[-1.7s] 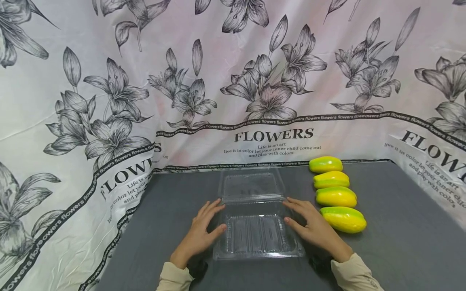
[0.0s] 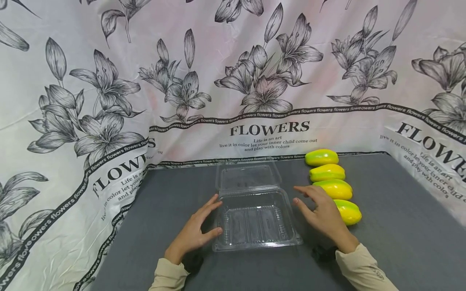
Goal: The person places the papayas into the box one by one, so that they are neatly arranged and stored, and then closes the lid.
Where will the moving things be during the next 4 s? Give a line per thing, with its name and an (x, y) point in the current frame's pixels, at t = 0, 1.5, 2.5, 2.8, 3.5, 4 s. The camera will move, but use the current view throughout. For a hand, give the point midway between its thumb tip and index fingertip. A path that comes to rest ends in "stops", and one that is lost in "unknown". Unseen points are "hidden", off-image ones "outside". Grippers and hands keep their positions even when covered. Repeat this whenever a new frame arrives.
right hand: (298, 194) (328, 202) (328, 207) stops

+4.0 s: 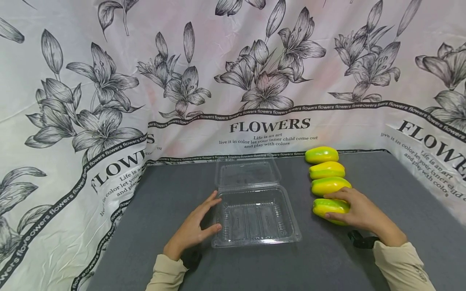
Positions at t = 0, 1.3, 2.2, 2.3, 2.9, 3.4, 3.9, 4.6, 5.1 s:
yellow-green papaya: (334, 211) (329, 204) (328, 201) (328, 201) (320, 201) (316, 200) (315, 198) (311, 198) (305, 199)
right hand: (327, 207) (324, 198) (324, 195) (323, 195) (318, 194) (314, 194) (314, 193) (309, 193) (304, 195)

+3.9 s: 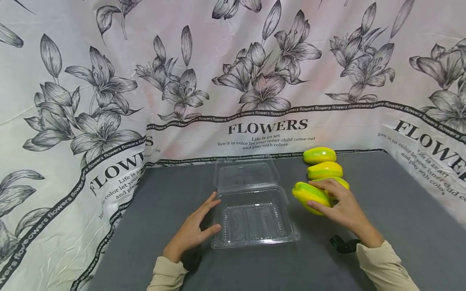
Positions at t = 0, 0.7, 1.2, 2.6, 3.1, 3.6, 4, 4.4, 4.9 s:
yellow-green papaya: (312, 198) (308, 198) (303, 199) (278, 199) (267, 202) (254, 206) (248, 205) (244, 205) (242, 204)
right hand: (311, 193) (307, 193) (302, 195) (276, 195) (265, 198) (252, 202) (246, 201) (242, 200) (240, 200)

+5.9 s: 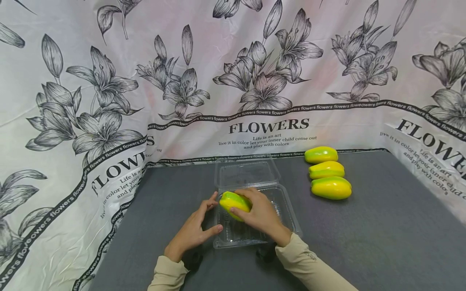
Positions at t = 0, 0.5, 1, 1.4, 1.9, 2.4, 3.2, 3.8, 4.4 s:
right hand: (236, 200) (232, 201) (234, 201) (235, 202) (237, 202) (238, 202) (254, 204) (265, 200) (279, 192)

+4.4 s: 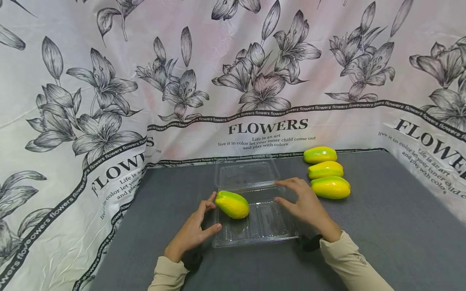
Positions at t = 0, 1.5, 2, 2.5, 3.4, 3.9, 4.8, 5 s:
right hand: (279, 192) (316, 178) (324, 179) (327, 181) (328, 183) (326, 185) stops

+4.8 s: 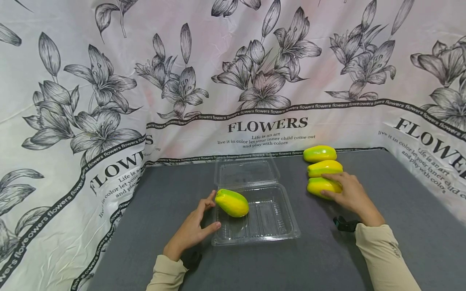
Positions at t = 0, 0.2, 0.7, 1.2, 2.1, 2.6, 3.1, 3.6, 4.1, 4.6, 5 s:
yellow-green papaya: (327, 188) (325, 187) (324, 185) (324, 184) (321, 181) (314, 181) (305, 180) (299, 182) (292, 184) (281, 189) (274, 194)
right hand: (324, 183) (323, 183) (323, 181) (322, 179) (320, 177) (313, 176) (305, 177) (299, 178) (292, 181) (282, 186) (275, 191)

